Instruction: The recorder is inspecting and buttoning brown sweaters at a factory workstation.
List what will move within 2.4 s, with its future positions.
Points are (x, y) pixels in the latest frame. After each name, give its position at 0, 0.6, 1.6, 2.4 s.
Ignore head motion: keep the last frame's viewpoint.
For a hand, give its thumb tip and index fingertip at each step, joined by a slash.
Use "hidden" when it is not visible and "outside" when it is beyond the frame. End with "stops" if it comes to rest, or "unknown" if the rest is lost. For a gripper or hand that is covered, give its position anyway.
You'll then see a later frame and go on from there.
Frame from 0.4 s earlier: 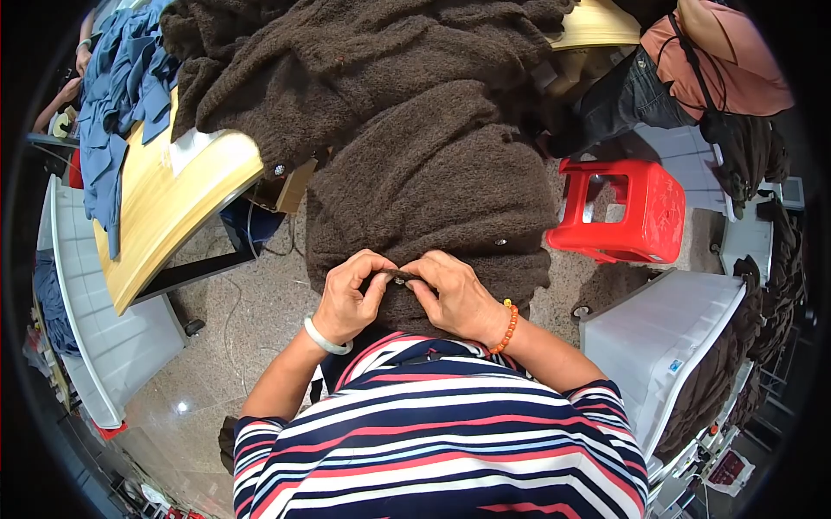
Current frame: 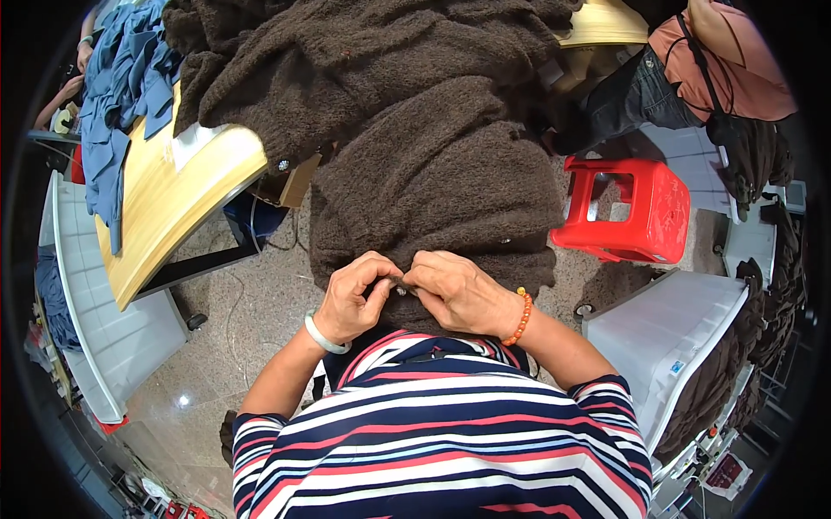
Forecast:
brown fuzzy sweater: (435, 201) (435, 201) (444, 201) (455, 195)
left hand: (388, 281)/(394, 275) (388, 287)/(390, 285) (430, 312)/(447, 281) (418, 250)/(430, 228)
right hand: (422, 287)/(409, 278) (406, 291)/(410, 288) (443, 308)/(443, 294) (450, 293)/(448, 280)

